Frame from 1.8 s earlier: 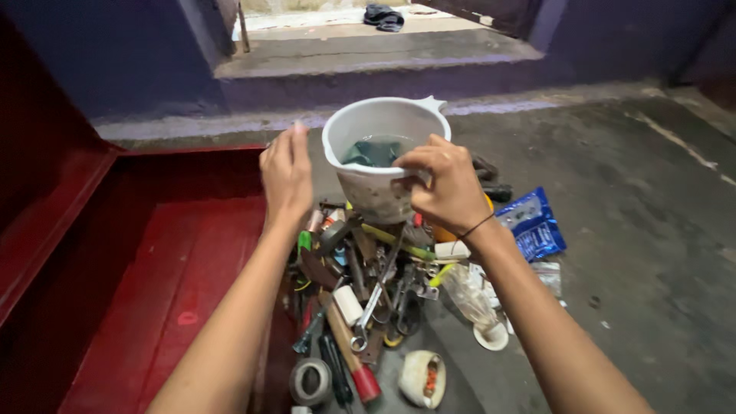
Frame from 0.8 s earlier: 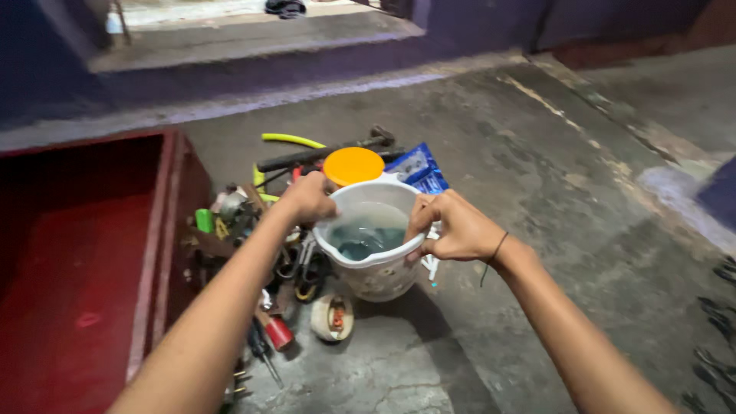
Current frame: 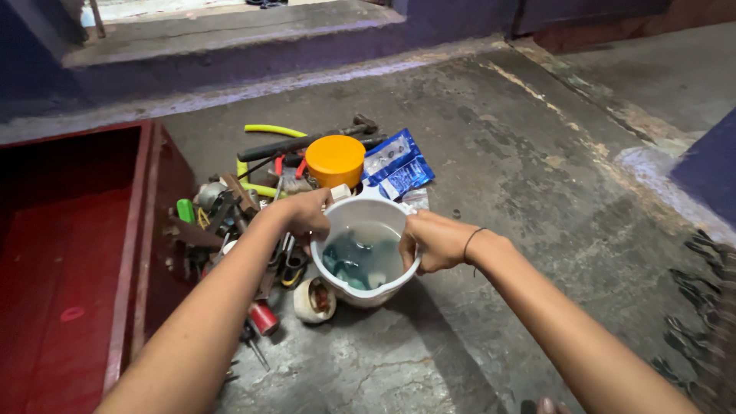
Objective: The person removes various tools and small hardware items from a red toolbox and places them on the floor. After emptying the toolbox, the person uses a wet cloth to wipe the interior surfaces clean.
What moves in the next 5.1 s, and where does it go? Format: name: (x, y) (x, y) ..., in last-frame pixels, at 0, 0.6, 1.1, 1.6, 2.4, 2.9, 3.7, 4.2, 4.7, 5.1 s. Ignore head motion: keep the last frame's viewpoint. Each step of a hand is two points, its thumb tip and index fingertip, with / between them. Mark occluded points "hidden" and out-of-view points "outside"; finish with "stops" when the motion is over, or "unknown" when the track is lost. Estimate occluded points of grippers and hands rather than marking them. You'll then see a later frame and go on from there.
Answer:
white plastic mug: (366, 248) (349, 241) (358, 239) stops
teal cloth: (354, 261) (332, 255) (353, 251) (359, 209) (367, 193) (366, 204) (365, 218) (359, 202) (357, 216) (361, 223)
left hand: (325, 238)/(334, 213) (314, 223)/(317, 201) (339, 185)/(326, 178) (331, 192)/(355, 200) (349, 175)/(333, 153) (359, 164)/(329, 142) (323, 164)/(311, 150) (314, 160)/(302, 151) (310, 159)/(304, 154) (312, 163)/(308, 160)
right hand: (420, 268)/(409, 269) (354, 275)/(330, 244) (351, 241)/(355, 241) (354, 175)/(348, 182) (363, 169)/(339, 176) (365, 174)/(339, 171) (363, 200)/(356, 211) (350, 195)/(344, 187) (367, 167)/(354, 203) (361, 201)/(368, 216)

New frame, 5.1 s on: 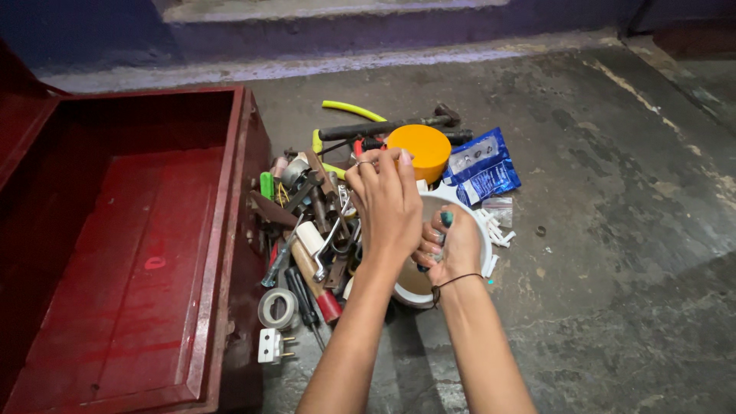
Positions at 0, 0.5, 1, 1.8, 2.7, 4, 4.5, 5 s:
teal cloth: (439, 236) (449, 242) (413, 208) (213, 172) outside outside outside outside
left hand: (408, 162)/(401, 156) (406, 155)/(401, 155) (350, 114)/(349, 116) (150, 80)/(168, 94) outside outside outside outside
right hand: (444, 210)/(450, 229) (455, 220)/(456, 235) (427, 171)/(416, 181) (184, 178)/(183, 169) outside outside outside outside

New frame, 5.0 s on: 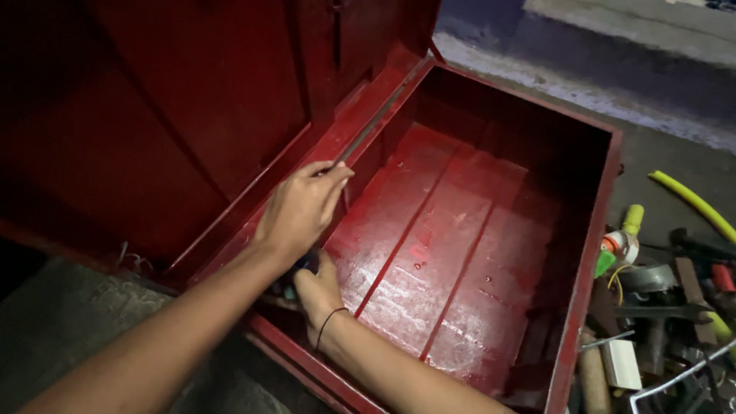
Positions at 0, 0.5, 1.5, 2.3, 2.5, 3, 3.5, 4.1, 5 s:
teal cloth: (299, 271) (296, 281) (302, 276) (317, 256) (314, 257) (341, 242) hidden hidden hidden
left hand: (340, 182)/(345, 170) (339, 174)/(347, 157) (321, 191)/(355, 143) (344, 175)/(350, 140) (352, 181)/(349, 141) (352, 185)/(349, 148) (354, 184)/(351, 152) (354, 181)/(350, 156) (353, 181)/(351, 163)
right hand: (293, 273)/(294, 252) (301, 275)/(300, 254) (304, 266)/(295, 265) (316, 252)/(329, 237) (326, 237)/(318, 227) (340, 247)/(347, 231) (301, 320)/(307, 297) (307, 325)/(304, 324) (316, 323)/(302, 307)

